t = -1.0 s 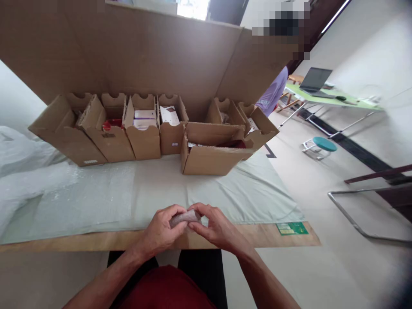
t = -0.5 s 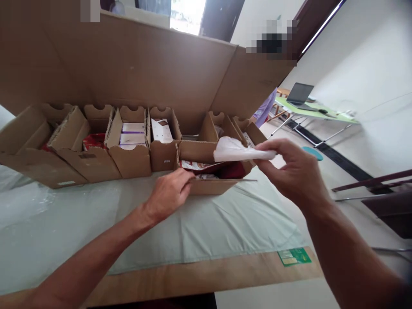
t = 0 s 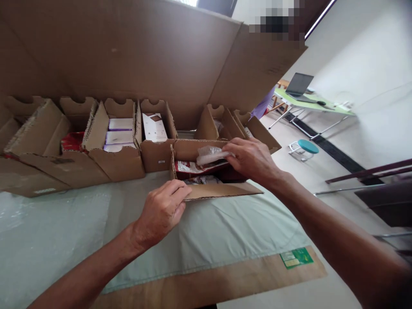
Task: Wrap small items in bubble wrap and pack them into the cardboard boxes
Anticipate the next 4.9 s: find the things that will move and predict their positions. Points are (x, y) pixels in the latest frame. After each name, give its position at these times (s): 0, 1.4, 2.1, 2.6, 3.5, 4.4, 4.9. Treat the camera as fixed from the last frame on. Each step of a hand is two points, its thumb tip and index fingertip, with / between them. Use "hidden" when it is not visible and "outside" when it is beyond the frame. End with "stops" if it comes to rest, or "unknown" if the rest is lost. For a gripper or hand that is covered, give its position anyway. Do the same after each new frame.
small folded bubble wrap bundle: (212, 156) (212, 177) (212, 174) (208, 172) hidden hidden hidden
cardboard box with red and white packets: (211, 173) (211, 175) (210, 174) (208, 178) (208, 174) (184, 194) (176, 211)
left hand: (177, 196)/(191, 192) (177, 197)/(190, 194) (181, 191)/(191, 189) (180, 189)/(187, 185) (181, 182)/(176, 166) (144, 237)/(132, 191) (109, 307)/(98, 219)
right hand: (229, 154)/(223, 156) (229, 175)/(216, 174) (224, 175)/(219, 170) (229, 178)/(221, 173) (241, 177)/(236, 174) (259, 215)/(236, 175) (281, 241)/(244, 182)

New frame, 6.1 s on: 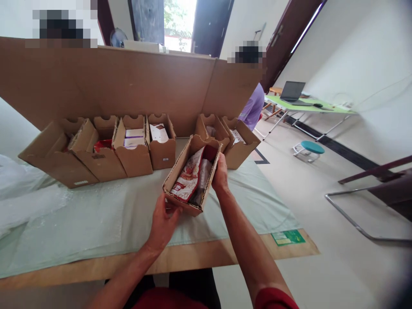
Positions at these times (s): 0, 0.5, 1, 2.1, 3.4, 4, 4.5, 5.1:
cardboard box with red and white packets: (193, 176) (186, 169) (191, 164) (192, 139) (188, 139) stops
clear bubble wrap sheet: (77, 223) (77, 223) (77, 223) (77, 223) (100, 212) (157, 204) stops
pinkish bubble wrap sheet: hidden hidden hidden hidden (7, 209) (12, 206) (65, 210) (98, 207)
narrow white bubble wrap piece: hidden hidden hidden hidden outside outside (44, 218) (68, 219)
left hand: (181, 206)/(174, 197) (176, 195)/(167, 184) (183, 195)/(173, 179) (193, 167)/(182, 153) (26, 240)/(27, 229) outside (71, 237)/(80, 228) (60, 232)/(47, 221)

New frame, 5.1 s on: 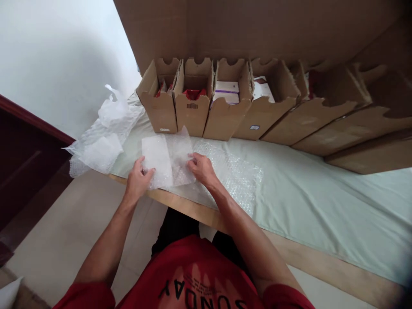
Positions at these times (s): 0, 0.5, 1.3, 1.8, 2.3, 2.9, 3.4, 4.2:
clear bubble wrap sheet: (229, 174) (229, 174) (219, 184) (218, 182) (226, 181) (217, 182) (225, 190) (222, 183)
pinkish bubble wrap sheet: (176, 159) (199, 168) (226, 186) (223, 184) (227, 184) (221, 185) (230, 191) (228, 188)
narrow white bubble wrap piece: (156, 160) (140, 155) (141, 159) stops
left hand: (154, 168)/(145, 157) (133, 161)/(127, 152) (196, 175)/(197, 170) (196, 169)/(195, 168) (201, 161)/(202, 164) (192, 161)/(192, 164) (197, 171)/(197, 169) (222, 189)/(228, 185)
right hand: (187, 162)/(185, 156) (222, 177)/(216, 174) (241, 200)/(236, 198) (249, 194)/(252, 180) (248, 197)/(244, 189) (250, 188)/(257, 181) (267, 193)/(278, 183) (239, 178)/(253, 159)

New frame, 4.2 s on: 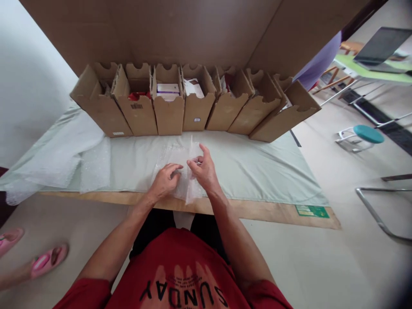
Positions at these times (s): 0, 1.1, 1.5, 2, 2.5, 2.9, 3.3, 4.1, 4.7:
clear bubble wrap sheet: (182, 170) (188, 175) (196, 176) (193, 179) (192, 179) (189, 176) (189, 178) (189, 175) (195, 175)
left hand: (179, 173)/(184, 169) (179, 177)/(177, 166) (189, 197)/(196, 195) (185, 199)/(191, 197) (175, 189)/(176, 192) (169, 178)/(167, 172) (192, 192)/(194, 176) (186, 179)/(190, 176) (195, 173)/(193, 173)
right hand: (188, 160)/(198, 143) (199, 162)/(208, 151) (218, 179)/(230, 169) (211, 187)/(203, 183) (213, 180)/(211, 178) (205, 164)/(208, 155) (203, 165)/(204, 155) (202, 171)/(199, 172) (194, 171)/(196, 174)

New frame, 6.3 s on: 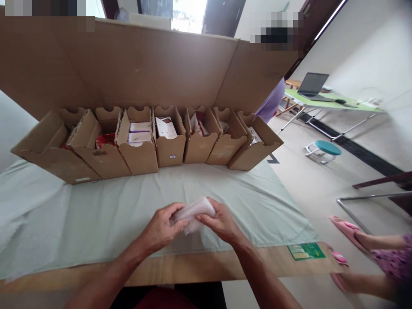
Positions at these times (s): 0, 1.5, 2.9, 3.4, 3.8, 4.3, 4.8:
cardboard box with white carton: (169, 137) (171, 137) (170, 146) (152, 197) (149, 200) (200, 177) (201, 179)
clear bubble wrap sheet: (193, 213) (163, 136) (172, 173) stops
left hand: (184, 218)/(186, 207) (170, 153)/(174, 153) (157, 164)/(168, 162) (109, 247)/(118, 239) (139, 258)/(125, 228) (178, 194)/(170, 176) (177, 194)/(169, 175)
right hand: (197, 213)/(202, 212) (168, 134)/(167, 135) (185, 142)/(181, 147) (199, 156)/(197, 150) (190, 177)/(181, 169) (229, 184)/(228, 175) (226, 188)/(229, 175)

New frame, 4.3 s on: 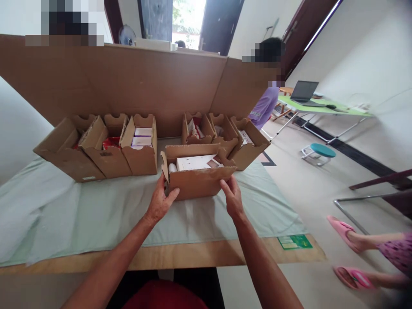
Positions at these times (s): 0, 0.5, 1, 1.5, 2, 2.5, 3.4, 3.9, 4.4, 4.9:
cardboard box with white carton: (196, 173) (198, 176) (193, 164) (201, 160) (176, 197) (164, 203) (169, 154) (173, 141) (171, 136) (171, 136)
left hand: (177, 188)/(170, 173) (176, 186)/(169, 171) (160, 179)/(155, 161) (166, 184)/(158, 158) (157, 234)/(145, 208) (147, 235)/(134, 216) (176, 198)/(166, 183) (187, 172)/(175, 162) (183, 184)/(178, 171) (143, 226)/(148, 221)
right hand: (221, 178)/(221, 171) (218, 182)/(221, 171) (224, 173)/(231, 158) (232, 178)/(240, 164) (207, 195)/(209, 177) (194, 181)/(193, 168) (186, 179)/(184, 171) (190, 180)/(187, 173) (186, 180)/(184, 176) (149, 151)/(146, 147)

